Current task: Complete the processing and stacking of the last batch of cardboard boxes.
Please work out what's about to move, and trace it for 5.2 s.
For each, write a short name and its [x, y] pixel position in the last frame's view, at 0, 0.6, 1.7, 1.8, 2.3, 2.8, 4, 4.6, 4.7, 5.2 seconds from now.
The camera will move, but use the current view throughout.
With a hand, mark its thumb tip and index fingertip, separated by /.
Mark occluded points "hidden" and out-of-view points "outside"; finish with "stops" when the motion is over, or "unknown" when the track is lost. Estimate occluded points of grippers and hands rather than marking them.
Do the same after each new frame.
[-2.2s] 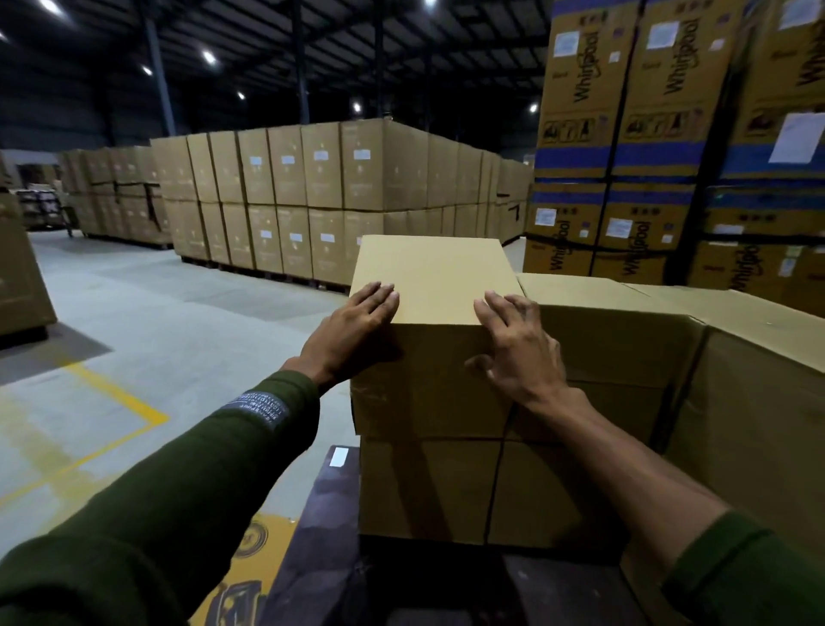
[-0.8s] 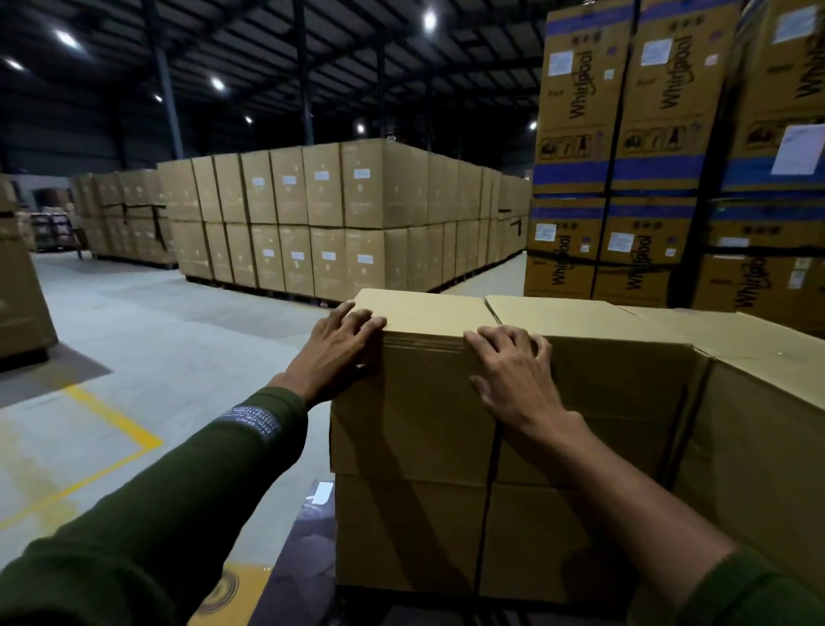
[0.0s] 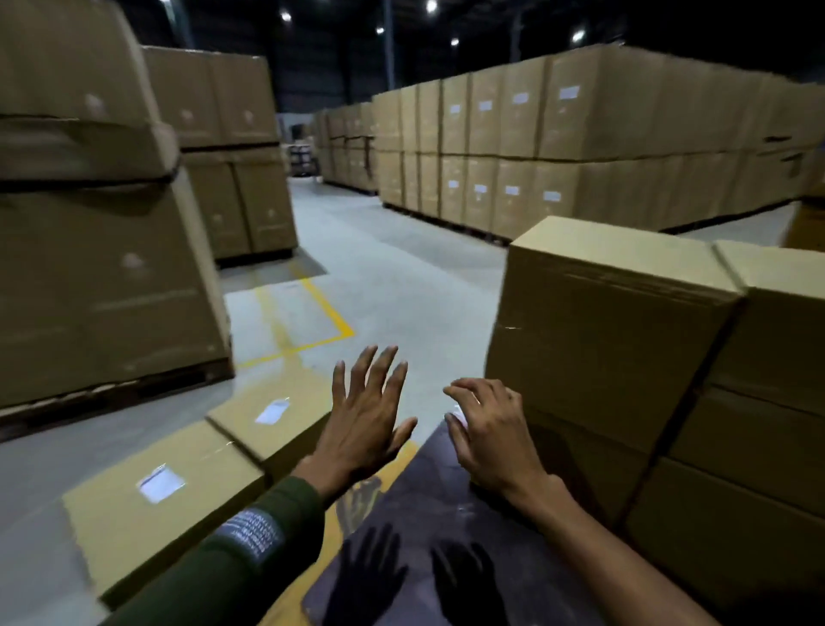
small brown cardboard box: [161, 510] [161, 510] [105, 523] [91, 522] outside outside outside outside outside outside
white barcode label: [161, 484] [161, 484] [161, 484] [161, 484] [161, 484] [161, 484] [161, 484] [592, 612] [590, 614] [607, 612]
left hand: [413, 419]/[399, 368] [197, 529]/[171, 488] [100, 616]/[63, 550] [84, 618]/[52, 549] outside outside outside outside stops
right hand: [451, 417]/[448, 393] [252, 493]/[252, 461] [193, 534]/[160, 492] [182, 532]/[148, 491] [119, 526]/[72, 474] outside outside [559, 602]/[610, 614] [561, 612]/[610, 616] outside

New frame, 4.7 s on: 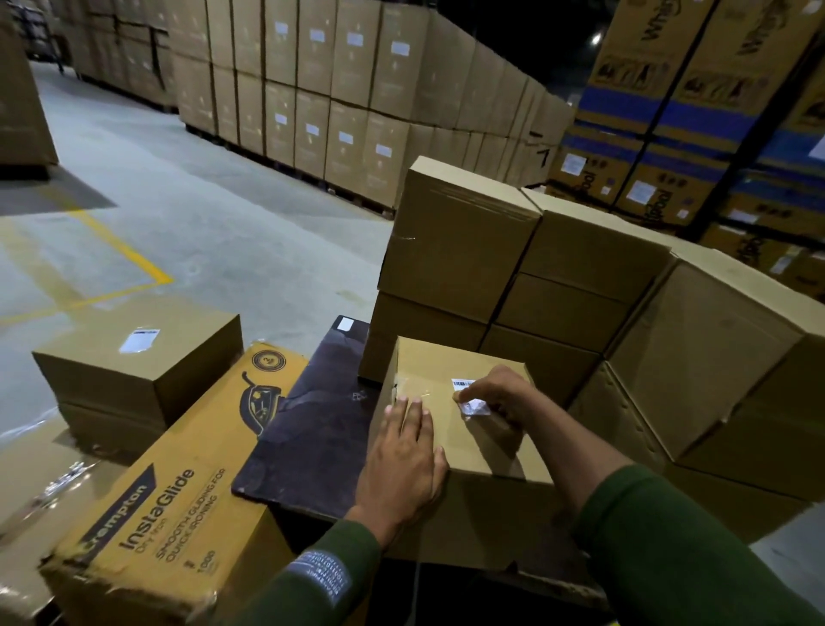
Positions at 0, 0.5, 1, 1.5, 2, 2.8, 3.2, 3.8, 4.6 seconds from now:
small brown cardboard box: [462, 444] [468, 444] [468, 442] [477, 447] [480, 446] [487, 451] [512, 458] [509, 471] [509, 471]
white barcode label: [470, 396] [475, 390] [500, 387] [491, 391] [486, 371] [481, 365] [506, 397] [324, 472] outside
left hand: [438, 448]/[420, 420] [438, 446]/[419, 417] [438, 451]/[417, 425] [437, 449]/[417, 422] [435, 448]/[417, 423] [436, 449]/[419, 422] [439, 454]/[421, 439] [222, 609]/[178, 572] outside
right hand: [456, 399]/[479, 396] [482, 408]/[493, 403] [496, 395]/[485, 402] [486, 397]/[478, 403] [475, 376]/[467, 381] [472, 369]/[462, 370] [495, 403]/[486, 413] [338, 485]/[338, 496] outside

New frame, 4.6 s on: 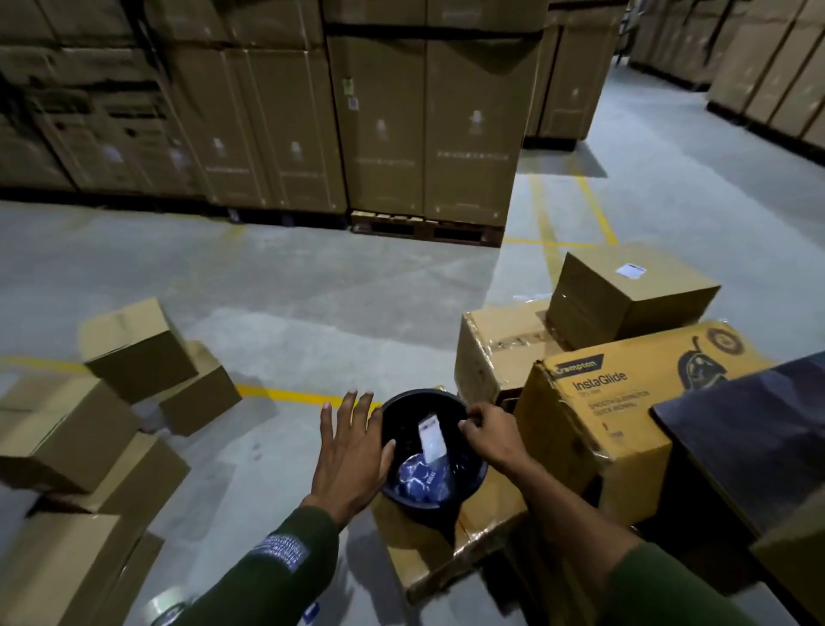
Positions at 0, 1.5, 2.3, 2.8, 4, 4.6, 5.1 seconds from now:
small brown cardboard box: [797, 555] outside outside outside outside outside outside
left hand: [388, 443]/[374, 421] outside outside outside outside [782, 478]/[751, 408] [668, 338]/[656, 295]
right hand: [462, 420]/[461, 420] outside outside outside outside outside [752, 352]/[754, 326]

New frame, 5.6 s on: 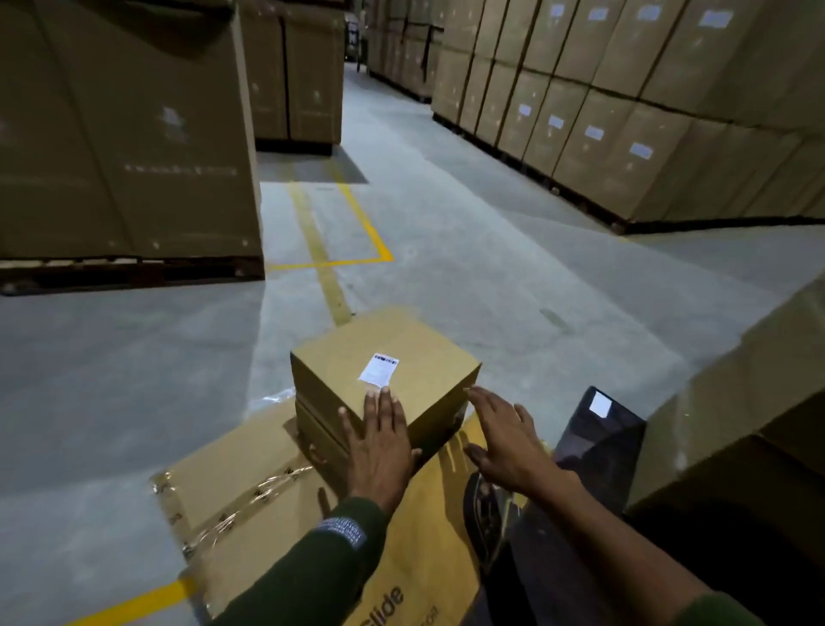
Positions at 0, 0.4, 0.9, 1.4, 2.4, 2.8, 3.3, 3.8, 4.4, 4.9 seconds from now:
small brown cardboard box: [384, 385] [359, 390] [348, 387] [338, 351] outside outside outside outside outside outside
white barcode label: [378, 370] [378, 370] [378, 370] [378, 370] [378, 370] [378, 370] [378, 370] [378, 370] [628, 509] [618, 513]
left hand: [422, 441]/[393, 390] [343, 462]/[336, 408] [339, 452]/[312, 396] [299, 417]/[286, 354] outside outside outside outside outside outside
right hand: [465, 442]/[468, 384] [428, 427]/[410, 364] [394, 418]/[390, 366] [380, 384]/[386, 332] outside outside outside outside outside outside

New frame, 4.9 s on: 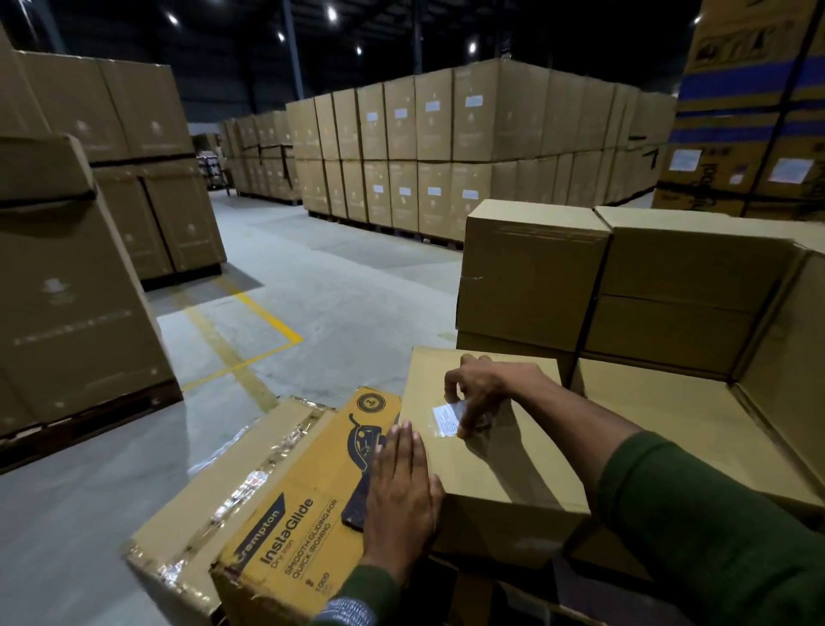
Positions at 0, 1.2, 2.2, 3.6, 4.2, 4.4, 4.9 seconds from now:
small brown cardboard box: [490, 454] [490, 449] [494, 452] [493, 454] [465, 459] stops
white barcode label: [450, 418] [480, 377] [448, 358] [452, 377] [436, 473] [299, 570] outside
left hand: [430, 476]/[412, 440] [427, 446]/[419, 431] [427, 455]/[418, 435] [433, 455]/[423, 440] [339, 540]/[303, 500] outside/[181, 588] outside
right hand: [457, 441]/[450, 402] [490, 388]/[492, 393] [466, 367]/[467, 376] [466, 381]/[462, 390] [412, 428]/[406, 434] [311, 494]/[303, 492] outside

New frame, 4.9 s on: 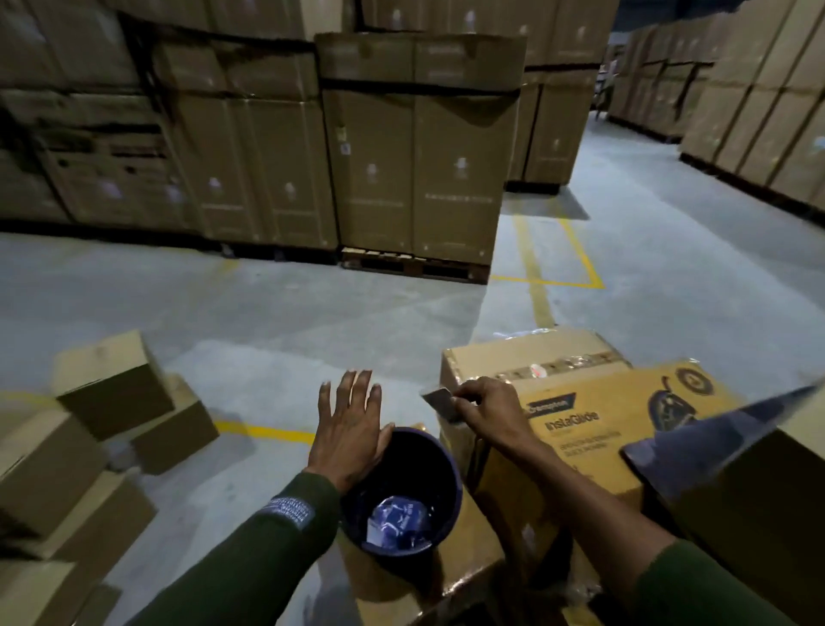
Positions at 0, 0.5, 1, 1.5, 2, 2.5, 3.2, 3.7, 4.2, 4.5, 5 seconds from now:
small brown cardboard box: [754, 497] [754, 497] [754, 497] [754, 497] outside outside outside outside outside outside outside
left hand: [386, 429]/[369, 396] [372, 434]/[361, 404] [504, 449]/[499, 402] [778, 524]/[786, 456] [800, 476]/outside outside outside outside outside outside outside
right hand: [458, 402]/[450, 400] [430, 477]/[430, 476] [582, 460]/[577, 450] outside outside outside outside outside outside outside outside

